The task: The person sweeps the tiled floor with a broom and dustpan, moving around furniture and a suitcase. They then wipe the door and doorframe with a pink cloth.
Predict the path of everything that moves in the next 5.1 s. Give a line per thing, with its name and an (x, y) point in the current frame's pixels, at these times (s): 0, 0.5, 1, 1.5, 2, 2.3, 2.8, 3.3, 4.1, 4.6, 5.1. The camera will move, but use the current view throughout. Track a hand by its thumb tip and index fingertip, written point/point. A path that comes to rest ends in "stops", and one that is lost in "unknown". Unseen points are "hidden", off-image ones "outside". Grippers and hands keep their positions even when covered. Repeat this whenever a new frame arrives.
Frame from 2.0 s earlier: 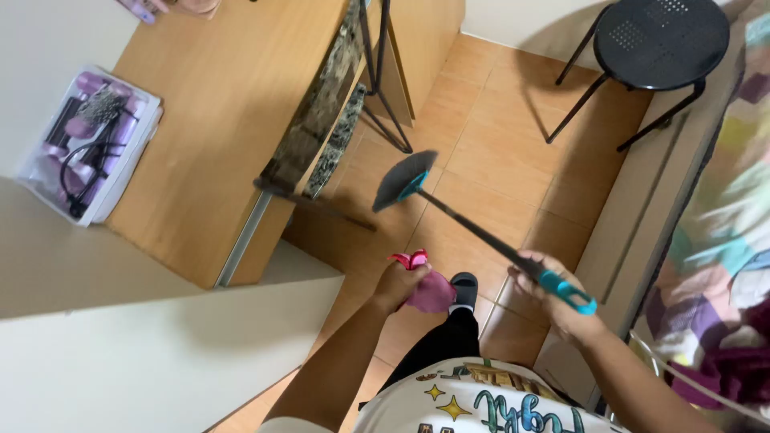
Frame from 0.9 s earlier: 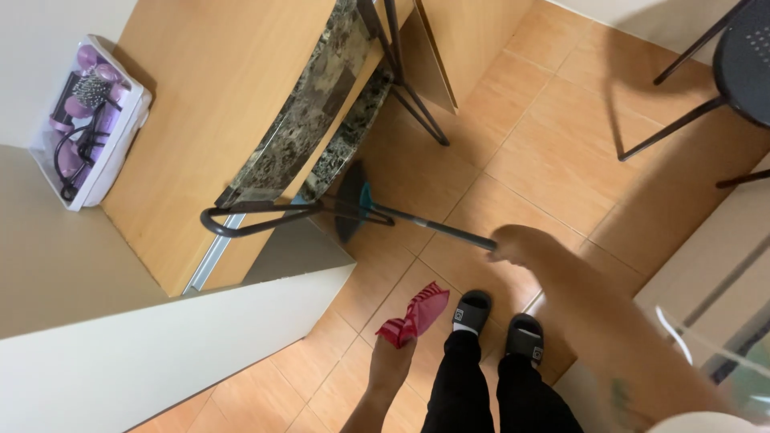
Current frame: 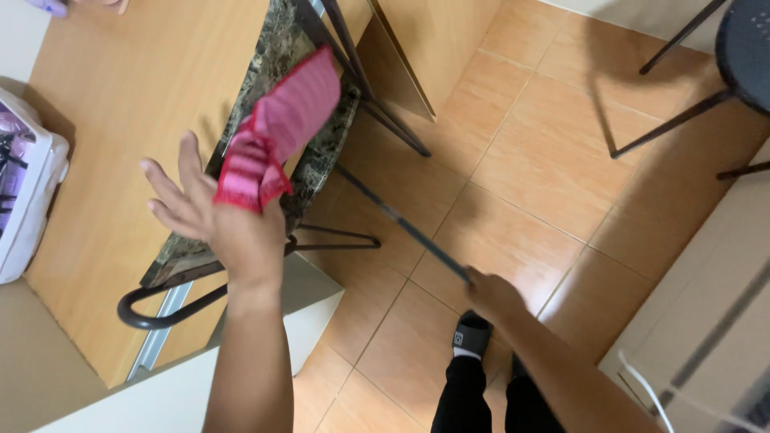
broom with gray and teal handle: (415, 235) (434, 222) (407, 205) (474, 264) (537, 319) (499, 356) (487, 379) outside outside (381, 371) (511, 417)
pink cloth with red trim: (277, 132) (345, 188) (391, 250) (389, 293) (274, 350) (208, 407) (211, 384) (231, 409) (211, 377) (231, 402) (245, 380)
left hand: (266, 169)/(221, 150) (325, 201)/(316, 166) (373, 253)/(372, 242) (377, 294)/(376, 286) (253, 361)/(248, 348) (192, 415)/(188, 400) (201, 388)/(204, 376) (210, 410)/(214, 392) (204, 387)/(208, 374) (217, 410)/(221, 391) (233, 385)/(238, 366)
right hand: (469, 283)/(466, 268) (492, 293)/(495, 276) (447, 258)/(450, 255) (551, 357)/(554, 346) (741, 426)/(740, 402) outside/(687, 424) outside outside outside (422, 411)/(431, 398) outside

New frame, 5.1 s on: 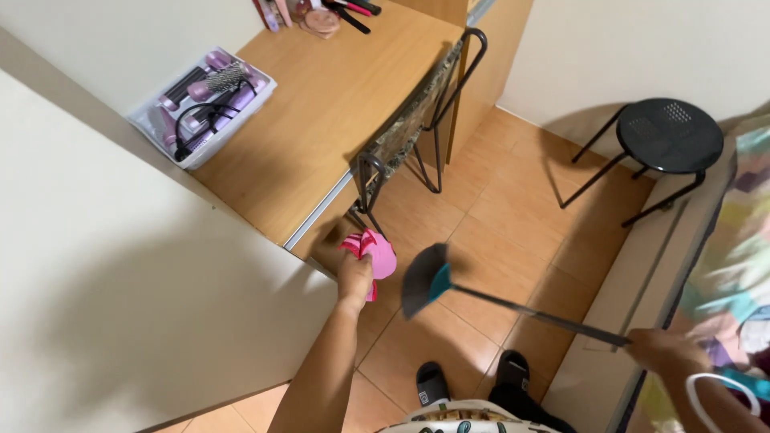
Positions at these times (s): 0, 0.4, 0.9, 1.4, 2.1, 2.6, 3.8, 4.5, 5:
broom with gray and teal handle: (535, 314) (548, 270) (536, 247) (592, 182) (546, 200) (538, 282) (534, 313) (630, 196) (553, 278)
pink cloth with red trim: (374, 254) (401, 238) (459, 213) (522, 164) (483, 159) (501, 188) (538, 200) (580, 152) (612, 190)
left hand: (368, 254)/(366, 247) (404, 239)/(402, 232) (460, 214)/(460, 206) (516, 165)/(516, 162) (485, 158)/(485, 161) (498, 182)/(500, 184) (533, 200)/(534, 204) (578, 151)/(580, 155) (610, 178)/(607, 183)
right hand: (624, 346)/(630, 351) (629, 324)/(634, 328) (594, 284)/(585, 277) (641, 253)/(642, 254) (556, 252)/(561, 255) (537, 365)/(547, 363) (511, 405)/(524, 400) (633, 216)/(614, 228) (520, 326)/(518, 335)

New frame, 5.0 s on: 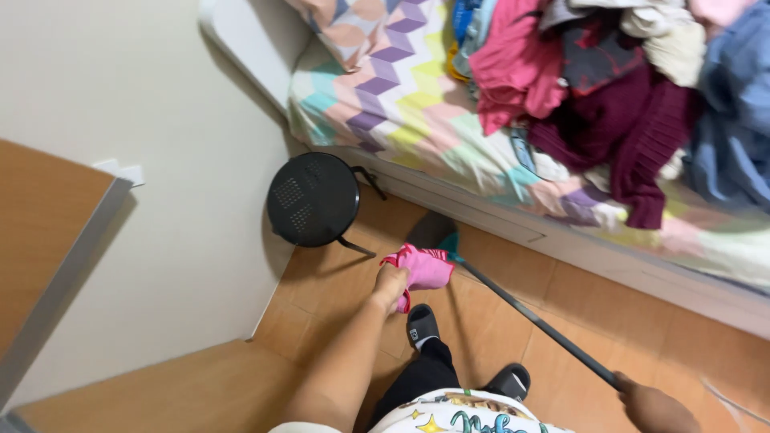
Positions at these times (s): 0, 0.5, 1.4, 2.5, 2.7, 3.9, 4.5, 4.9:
broom with gray and teal handle: (529, 315) (614, 380) outside outside outside outside outside outside
pink cloth with red trim: (420, 268) (432, 257) (600, 250) (593, 246) (599, 251) (685, 309) outside outside
left hand: (407, 272)/(410, 272) (433, 258)/(433, 254) (599, 247)/(593, 250) (595, 252)/(584, 252) (600, 249)/(588, 250) (687, 307)/(684, 306) outside outside
right hand: (635, 380)/(635, 371) outside/(688, 428) outside outside outside outside outside outside

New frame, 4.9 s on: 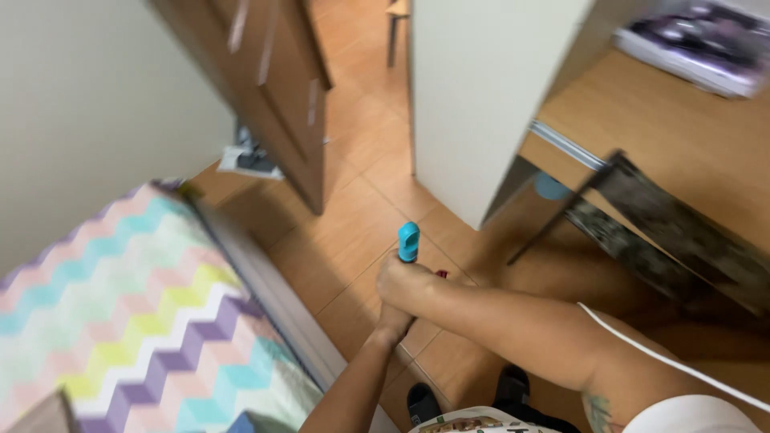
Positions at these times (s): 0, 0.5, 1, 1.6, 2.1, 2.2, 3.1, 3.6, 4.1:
broom with gray and teal handle: (408, 255) (585, 328) outside outside outside outside outside outside outside
pink cloth with red trim: (442, 274) (556, 360) outside outside outside outside outside outside outside
left hand: (426, 287)/(421, 269) (596, 340)/(589, 329) outside outside outside outside outside outside outside
right hand: (397, 283)/(396, 278) (716, 325)/(728, 315) unknown

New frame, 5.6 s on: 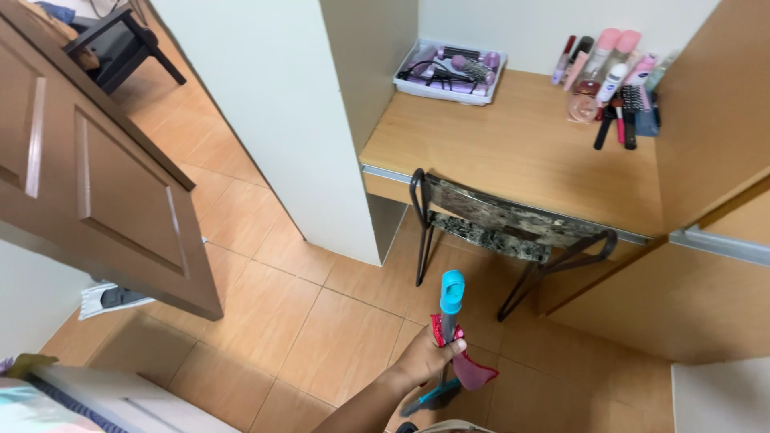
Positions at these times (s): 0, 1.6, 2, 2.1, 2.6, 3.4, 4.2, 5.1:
broom with gray and teal handle: (449, 327) (479, 199) (480, 203) (486, 204) (487, 210) (489, 213) (488, 222) hidden
pink cloth with red trim: (467, 366) (506, 236) (509, 230) (512, 229) (509, 233) (511, 239) (507, 244) hidden
white charging cable: hidden hidden hidden hidden (567, 178) (528, 182) (545, 131) (506, 123)
left hand: (465, 344)/(460, 339) (497, 212)/(486, 214) (500, 208)/(488, 212) (505, 206)/(494, 207) (503, 213)/(490, 210) (508, 220)/(498, 214) (507, 227)/(495, 219) unknown

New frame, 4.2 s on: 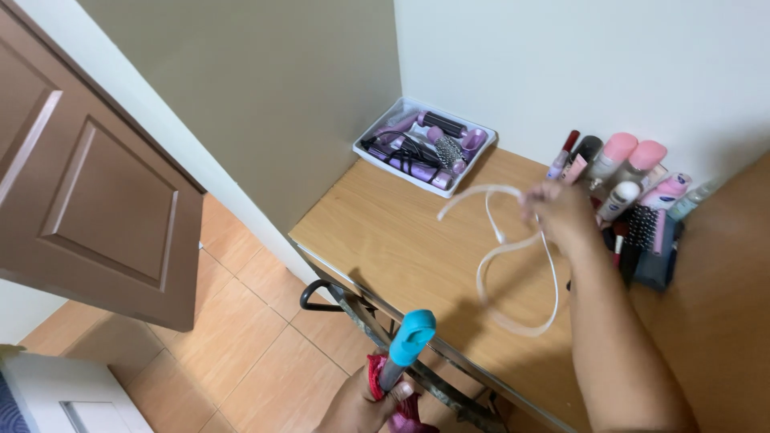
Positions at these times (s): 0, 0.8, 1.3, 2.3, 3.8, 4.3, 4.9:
broom with gray and teal handle: (392, 370) hidden hidden outside outside outside outside
pink cloth with red trim: (403, 411) hidden hidden outside outside outside outside
white charging cable: (517, 253) (500, 210) (513, 202) hidden hidden hidden hidden
right hand: (523, 200)/(522, 202) (525, 181)/(526, 181) (465, 250)/(473, 224) outside outside outside outside

